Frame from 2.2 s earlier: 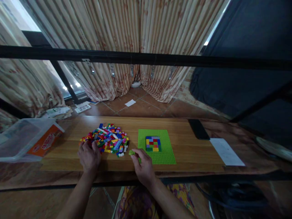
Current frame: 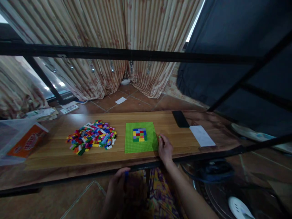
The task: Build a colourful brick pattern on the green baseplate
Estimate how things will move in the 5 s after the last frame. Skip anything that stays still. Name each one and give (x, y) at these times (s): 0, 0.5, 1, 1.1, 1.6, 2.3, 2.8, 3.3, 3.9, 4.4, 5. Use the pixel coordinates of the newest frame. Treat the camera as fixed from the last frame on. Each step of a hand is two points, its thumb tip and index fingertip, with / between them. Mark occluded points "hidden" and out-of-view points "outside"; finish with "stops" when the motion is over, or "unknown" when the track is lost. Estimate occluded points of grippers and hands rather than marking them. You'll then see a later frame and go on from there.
small lime green brick: (160, 137) (159, 138) (158, 138) (158, 138) (156, 136) (134, 130) stops
small blue brick: (127, 175) (117, 160) (123, 149) (125, 144) (123, 144) (110, 146) (110, 146) stops
left hand: (126, 172)/(128, 171) (121, 165)/(120, 156) (127, 151)/(124, 145) (128, 147)/(125, 143) (124, 145)/(124, 142) (111, 147)/(110, 144) (112, 144)/(112, 141) (109, 145)/(111, 142) (129, 156)/(129, 147) (131, 161)/(132, 152) (57, 151)/(53, 146)
right hand: (161, 139)/(159, 135) (160, 139)/(158, 136) (159, 140)/(158, 136) (159, 140)/(158, 136) (157, 139)/(156, 135) (135, 131)/(133, 131) (135, 131)/(133, 131) (136, 132)/(134, 132) (150, 141)/(150, 136) (150, 147)/(150, 142) (150, 145)/(150, 141)

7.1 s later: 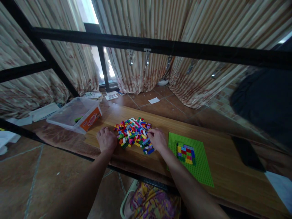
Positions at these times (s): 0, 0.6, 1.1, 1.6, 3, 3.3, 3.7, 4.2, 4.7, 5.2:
small orange brick: hidden hidden (158, 138) (165, 161) hidden hidden (180, 164) (185, 145) stops
small red brick: hidden hidden (156, 136) (162, 159) (162, 166) (165, 167) (166, 169) (165, 165) (169, 163) (168, 163)
small blue brick: hidden hidden (153, 135) (159, 158) (157, 165) (159, 166) (161, 167) (160, 163) (164, 160) (163, 160)
left hand: (111, 132)/(109, 129) (110, 132)/(108, 128) (108, 131)/(106, 127) (163, 165)/(161, 157) (166, 170)/(163, 169) (170, 171)/(166, 172) (170, 171)/(166, 172) (169, 165)/(164, 163) (172, 161)/(169, 161) (171, 161)/(167, 162)
right hand: (149, 133)/(146, 133) (144, 127)/(141, 123) (159, 138)/(155, 134) (166, 163)/(160, 158) (165, 170)/(161, 166) (168, 170)/(165, 169) (181, 166)/(178, 162) (185, 146)/(183, 144) (184, 146)/(183, 142) (184, 143)/(182, 144)

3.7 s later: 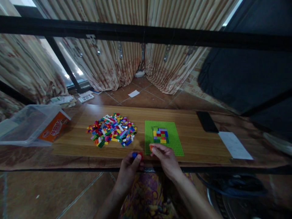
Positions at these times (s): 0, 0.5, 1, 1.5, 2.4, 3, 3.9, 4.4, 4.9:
small orange brick: (151, 147) (159, 129) stops
small red brick: (140, 155) (140, 152) (143, 148) (143, 148) (144, 151) (159, 155) (167, 149) (166, 128) (162, 129)
small blue brick: (135, 155) (135, 152) (138, 148) (139, 148) (138, 149) (152, 152) (149, 154) (139, 146) (139, 144)
left hand: (142, 156)/(141, 158) (142, 151)/(141, 151) (144, 147)/(144, 148) (144, 147)/(144, 148) (144, 149)/(143, 149) (161, 154)/(156, 147) (152, 152)/(150, 150) (144, 146)/(141, 145) (144, 145)/(141, 145)
right hand: (152, 148)/(150, 146) (159, 130)/(157, 129) (158, 131)/(157, 127) (158, 127)/(157, 129) (159, 126)/(157, 127) (158, 161)/(157, 149) (168, 151)/(164, 147) (166, 129)/(164, 127) (163, 130)/(161, 128)

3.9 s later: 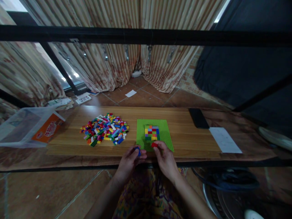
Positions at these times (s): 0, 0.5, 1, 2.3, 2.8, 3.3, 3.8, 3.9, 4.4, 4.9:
small red brick: (155, 145) (156, 126) (154, 128) stops
small blue brick: (138, 151) (129, 144) (130, 143) hidden hidden hidden hidden hidden (146, 137) (160, 151)
left hand: (140, 149)/(140, 147) (133, 144)/(132, 143) (134, 143)/(133, 143) (153, 135)/(153, 129) (151, 136)/(152, 129) (152, 136)/(153, 129) (152, 137)/(153, 132) (152, 138)/(153, 133) (148, 139)/(149, 138) (163, 154)/(162, 145)
right hand: (156, 148)/(153, 144) (157, 127)/(155, 125) (155, 128)/(153, 126) (154, 128)/(152, 127) (154, 128)/(151, 127) (154, 128)/(152, 130) (154, 128)/(153, 132) (154, 129)/(153, 132) (164, 138)/(161, 134) (161, 158)/(157, 148)

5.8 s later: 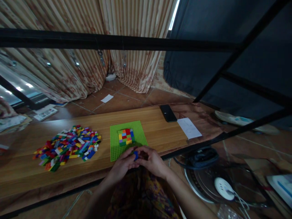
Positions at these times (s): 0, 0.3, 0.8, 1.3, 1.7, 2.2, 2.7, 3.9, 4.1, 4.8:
small blue brick: (136, 155) (136, 153) (135, 150) (140, 141) (142, 140) (144, 138) (141, 134) (133, 131) stops
left hand: (136, 154)/(137, 148) (136, 153)/(137, 147) (135, 150)/(136, 145) (130, 147)/(130, 144) (127, 144)/(125, 143) (126, 145)/(125, 143) (124, 145)/(123, 143) (129, 139)/(132, 131) (130, 139)/(132, 132) (124, 145)/(127, 134)
right hand: (136, 162)/(135, 154) (135, 160)/(135, 151) (135, 154)/(134, 147) (140, 144)/(139, 139) (143, 143)/(142, 137) (143, 142)/(143, 137) (142, 137)/(141, 132) (133, 134)/(130, 130) (133, 134)/(130, 130) (135, 132)/(136, 126)

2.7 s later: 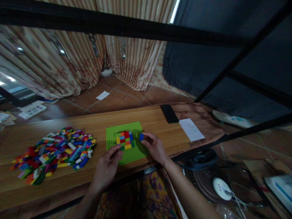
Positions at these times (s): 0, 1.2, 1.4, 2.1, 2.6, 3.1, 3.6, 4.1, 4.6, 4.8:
small blue brick: (83, 162) (83, 162) (83, 162) (83, 162) (83, 162) (86, 162) (114, 144) (119, 140) stops
small blue brick: (142, 137) (132, 133) stops
left hand: (123, 151)/(122, 147) (129, 143)/(131, 134) (129, 143)/(131, 135) (123, 150)/(126, 137) (75, 177)/(75, 170) (84, 169)/(85, 162) (111, 148)/(113, 144) (118, 143)/(117, 144) (116, 140)/(118, 139) (117, 139)/(118, 139)
right hand: (143, 142)/(142, 135) (133, 137)/(130, 132) (133, 137)/(130, 132) (135, 135)/(135, 127) (154, 141)/(152, 138) stops

